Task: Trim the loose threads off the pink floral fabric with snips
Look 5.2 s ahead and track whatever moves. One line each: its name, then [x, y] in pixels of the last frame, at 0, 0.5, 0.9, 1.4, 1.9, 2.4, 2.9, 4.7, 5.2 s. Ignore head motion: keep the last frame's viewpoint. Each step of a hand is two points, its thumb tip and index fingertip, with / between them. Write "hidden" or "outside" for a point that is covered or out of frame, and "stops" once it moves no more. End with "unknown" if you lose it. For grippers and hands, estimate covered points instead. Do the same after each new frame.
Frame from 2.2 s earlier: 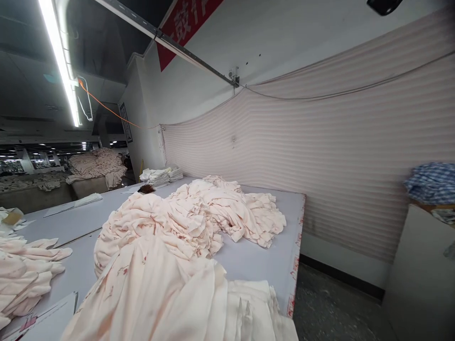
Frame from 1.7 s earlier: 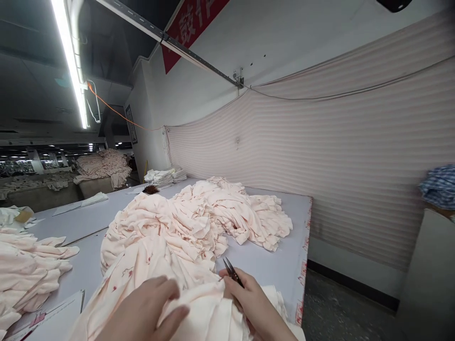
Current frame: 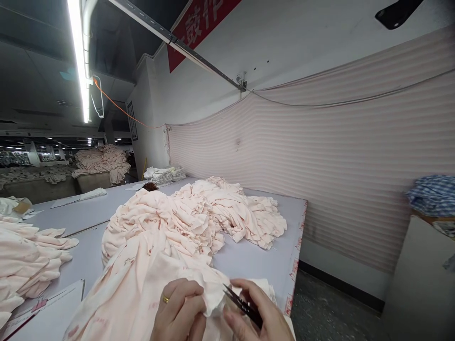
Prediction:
black thread snips: hidden [227, 303] [233, 291] [229, 307] [259, 293] [266, 317] [253, 306] hidden [239, 339]
pink floral garment: [167, 289] [159, 283] [161, 290] [160, 291] [146, 297] hidden hidden hidden hidden
pink floral garment: hidden hidden hidden hidden [207, 317] [191, 307] [196, 308] [168, 315] [167, 309]
left hand: [195, 301]/[204, 314] [201, 291]/[202, 287] [212, 298]/[211, 303] [215, 300]/[214, 303] [152, 238]/[157, 242] [217, 310]/[220, 324] [205, 275]/[199, 288] [201, 340]/outside [200, 335]/[209, 333]

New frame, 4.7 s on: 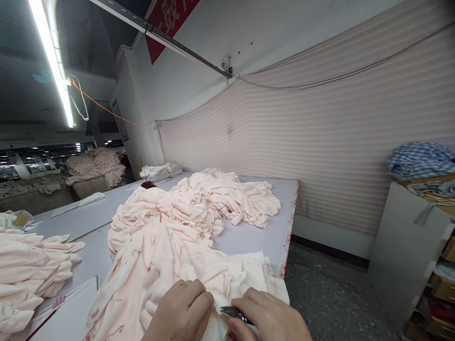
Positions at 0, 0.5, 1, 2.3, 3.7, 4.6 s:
black thread snips: hidden [236, 295] [224, 297] [248, 273] [234, 263] [218, 294]
pink floral garment: [174, 284] [173, 280] [168, 276] [144, 276] hidden hidden
pink floral garment: hidden hidden hidden [211, 301] [177, 285] [167, 289]
left hand: [204, 298]/[210, 310] [203, 295]/[210, 294] [199, 286]/[198, 288] [127, 229]/[131, 232] [194, 291]/[199, 296] [182, 299]/[195, 282]

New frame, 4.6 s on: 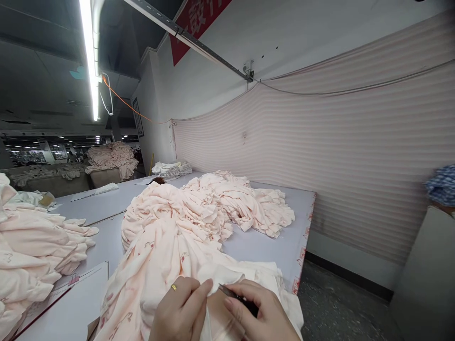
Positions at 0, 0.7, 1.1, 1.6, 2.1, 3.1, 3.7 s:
black thread snips: [237, 298] [241, 301] [231, 299] [224, 281] [219, 292] [246, 278] [258, 272]
pink floral garment: [185, 284] [188, 282] [181, 274] [175, 275] [170, 277] hidden hidden
left hand: [199, 297]/[213, 282] [203, 299]/[216, 291] [206, 279]/[208, 286] [208, 289]/[210, 291] [204, 284]/[204, 285] [213, 267]/[211, 263] [210, 257]/[210, 268]
right hand: [224, 296]/[218, 296] [228, 300]/[223, 299] [211, 288]/[210, 277] [213, 271]/[213, 279] [204, 288]/[200, 289] unknown

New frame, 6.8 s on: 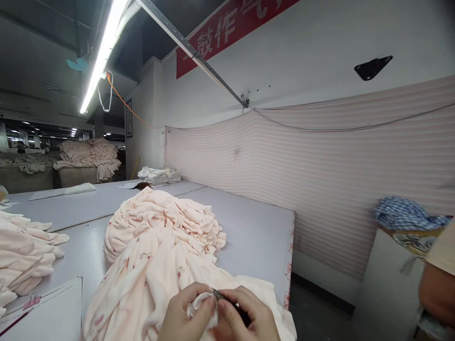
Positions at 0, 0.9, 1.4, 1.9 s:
black thread snips: [231, 304] [249, 301] [262, 298] outside
pink floral garment: [181, 294] [202, 301] [197, 310] [133, 304]
left hand: [215, 294]/[216, 301] [240, 291]/[242, 299] [210, 266]/[207, 269] [138, 247]/[130, 256]
right hand: [218, 297]/[213, 296] [240, 292]/[232, 297] [257, 294]/[254, 297] outside

